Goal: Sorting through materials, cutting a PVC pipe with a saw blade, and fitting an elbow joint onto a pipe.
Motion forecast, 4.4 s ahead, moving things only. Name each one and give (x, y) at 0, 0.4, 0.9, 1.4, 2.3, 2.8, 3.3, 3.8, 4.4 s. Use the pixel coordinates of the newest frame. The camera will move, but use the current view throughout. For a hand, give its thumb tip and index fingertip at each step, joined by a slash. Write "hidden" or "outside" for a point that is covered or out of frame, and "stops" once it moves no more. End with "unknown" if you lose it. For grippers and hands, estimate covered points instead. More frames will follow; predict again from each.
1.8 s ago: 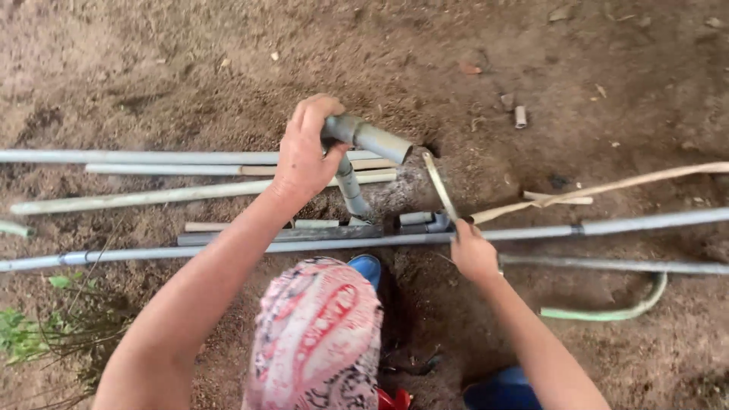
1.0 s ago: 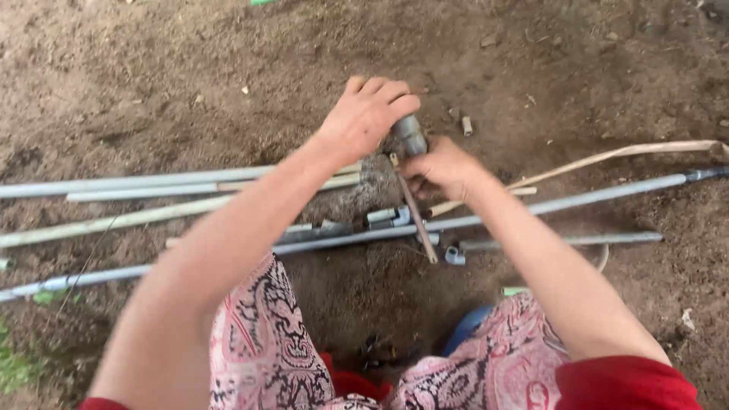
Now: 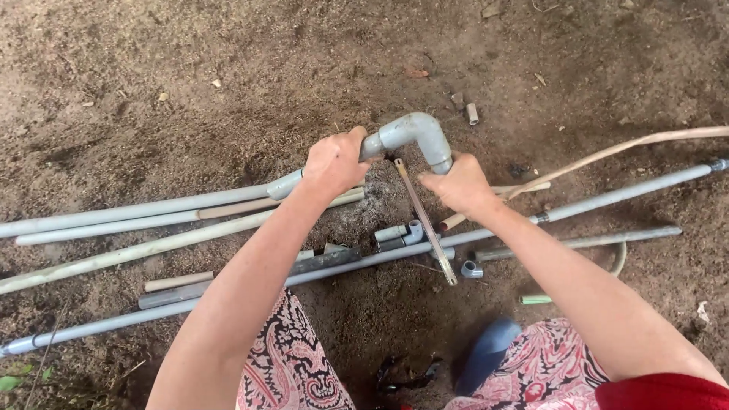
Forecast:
grey PVC pipe assembly with elbow joint: (382, 139) (374, 151) (378, 171) (385, 184) (380, 136) (391, 122) (421, 118) (454, 123) (469, 138)
left hand: (369, 161)/(361, 143) (381, 173)/(364, 161) (331, 160)/(320, 138) (339, 150)/(336, 138) (375, 179)/(364, 159) (373, 150)/(358, 130) (384, 152)/(373, 134) (397, 169)/(384, 152) (405, 185)/(396, 169)
right hand: (418, 179)/(431, 176) (444, 125)/(445, 125) (363, 197)/(385, 201) (364, 211)/(377, 212) (450, 130)/(461, 114) (459, 131)/(472, 118) (504, 120)/(523, 95) (535, 114)/(555, 90) (556, 136)/(595, 115)

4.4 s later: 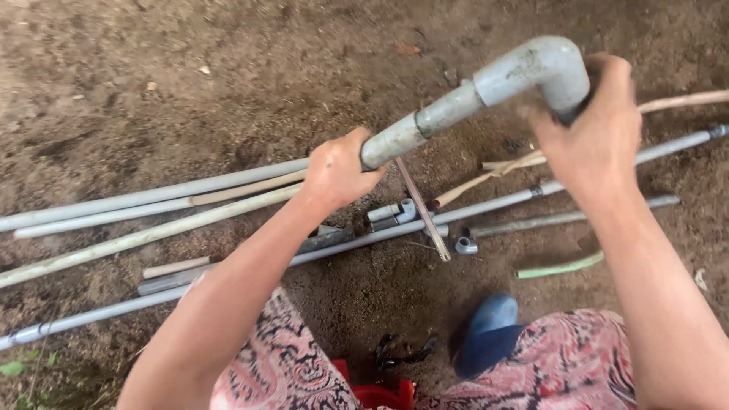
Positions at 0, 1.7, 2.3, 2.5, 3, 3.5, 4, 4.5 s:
grey PVC pipe assembly with elbow joint: (444, 112) (690, 105) outside outside outside outside outside outside
left hand: (379, 166)/(369, 148) (675, 169)/(608, 155) outside outside outside outside outside outside

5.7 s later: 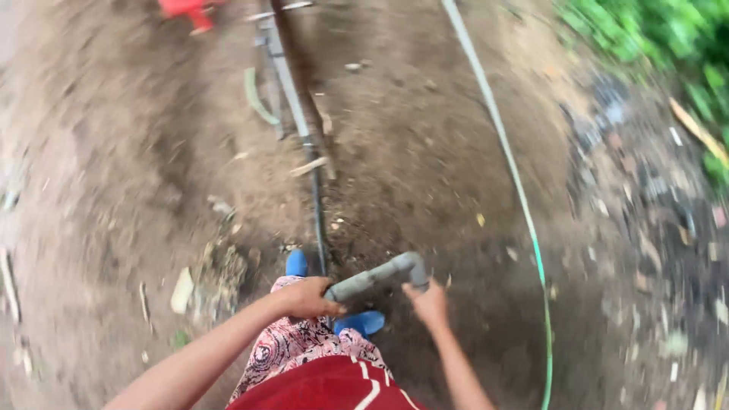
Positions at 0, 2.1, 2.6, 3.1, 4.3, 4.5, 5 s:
grey PVC pipe assembly with elbow joint: (378, 274) (399, 62) (388, 24) outside outside outside outside
right hand: (407, 283)/(419, 281) (417, 106)/(420, 121) (377, 72)/(374, 80) outside outside outside outside

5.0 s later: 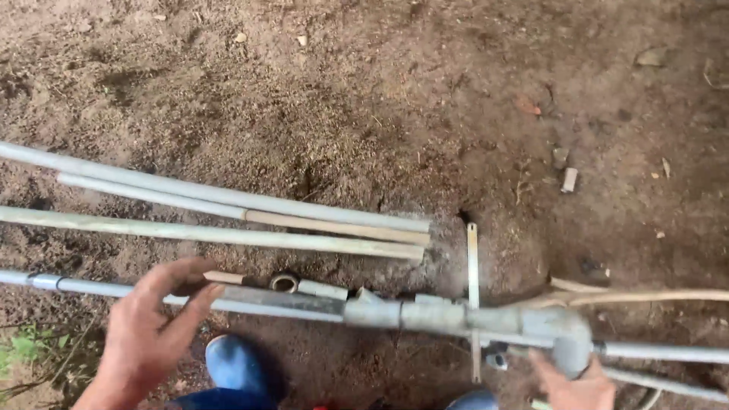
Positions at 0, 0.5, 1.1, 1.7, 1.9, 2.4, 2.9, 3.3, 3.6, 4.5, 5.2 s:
grey PVC pipe assembly with elbow joint: (478, 321) (479, 280) (463, 190) (424, 192) (459, 174) (394, 258) (393, 262) (404, 277) (436, 317) (409, 327) (362, 249)
left hand: (211, 292)/(209, 264) (381, 325)/(380, 297) (390, 230)/(382, 182) (345, 184)/(339, 163) (295, 139)/(284, 65) (198, 113)/(232, 110) (227, 120)/(246, 122) (324, 166)/(327, 179) (244, 201)/(281, 155) (172, 194)/(217, 178) (249, 76)/(285, 85)
right hand: (531, 354)/(557, 354) (545, 321)/(576, 306) (518, 237)/(548, 223) (463, 267)/(478, 271) (457, 257)/(467, 254) (428, 320)/(435, 335) (407, 311)/(414, 314) (394, 299)/(406, 309) (439, 354)/(449, 355) (415, 353)/(432, 372) (397, 314)/(410, 315)

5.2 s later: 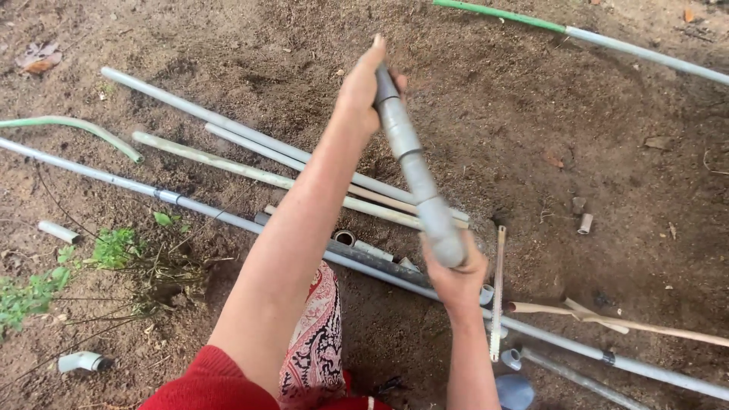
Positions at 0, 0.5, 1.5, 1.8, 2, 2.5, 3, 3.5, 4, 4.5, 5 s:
grey PVC pipe assembly with elbow joint: (415, 166) (435, 190) (464, 212) (479, 216) (431, 233) (394, 201) (457, 173) (386, 224) (406, 228) (421, 238) (430, 233)
small dark tape roll: (343, 238) (343, 238) (343, 238) (343, 238) (343, 238) (343, 238) (343, 238) (343, 238) (353, 225) (363, 213) (411, 219)
left hand: (382, 39)/(393, 55) (454, 49)/(456, 57) (478, 113)/(469, 117) (478, 115)/(472, 122) (486, 125)/(470, 142) (407, 99)/(409, 113) (324, 127)/(317, 123) (324, 185)/(319, 166) (347, 232)/(349, 232) (353, 206)/(349, 201) (400, 211)/(400, 204)
right hand: (429, 242)/(440, 240) (473, 215)/(435, 210) (486, 232)/(482, 228) (520, 228)/(518, 225) (519, 224)/(518, 233) (401, 280)/(407, 240) (470, 214)/(501, 207) (421, 241)/(427, 238) (436, 243)/(446, 251) (451, 256)/(469, 267) (446, 222)/(446, 216)

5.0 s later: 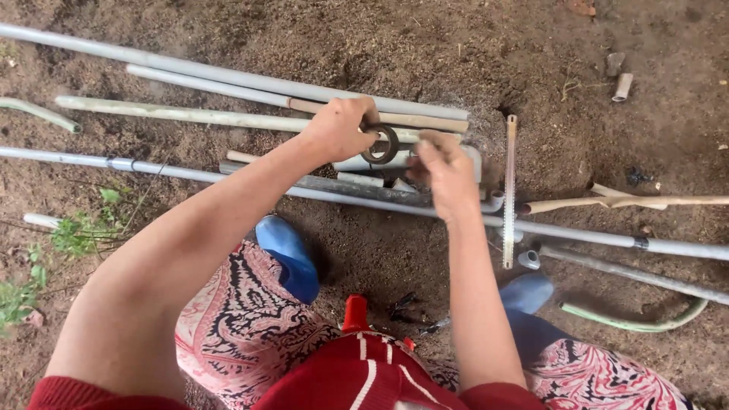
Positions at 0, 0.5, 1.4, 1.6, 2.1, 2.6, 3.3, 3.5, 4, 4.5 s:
grey PVC pipe assembly with elbow joint: (406, 159) (406, 159) (406, 159) (406, 159) (406, 159) (406, 159) (416, 160) (433, 138) (716, 327) (654, 316)
small dark tape roll: (379, 143) (402, 144) (427, 153) (437, 165) (441, 171) (373, 249) (385, 250) stops
left hand: (366, 135)/(366, 126) (394, 140)/(394, 126) (368, 161)/(371, 135) (368, 168)/(372, 141) (364, 167)/(365, 137) (357, 161)/(365, 128) (331, 158)/(339, 122) (332, 151)/(342, 113) (325, 151)/(331, 114) (326, 152)/(324, 121)
right hand: (423, 141)/(425, 131) (404, 162)/(408, 145) (434, 158)/(443, 150) (442, 167)/(453, 161) (453, 169)/(459, 165) (380, 250)/(377, 245) (453, 185)/(479, 171) (474, 172)/(491, 173) (660, 316)/(645, 313) (614, 316)/(614, 330)

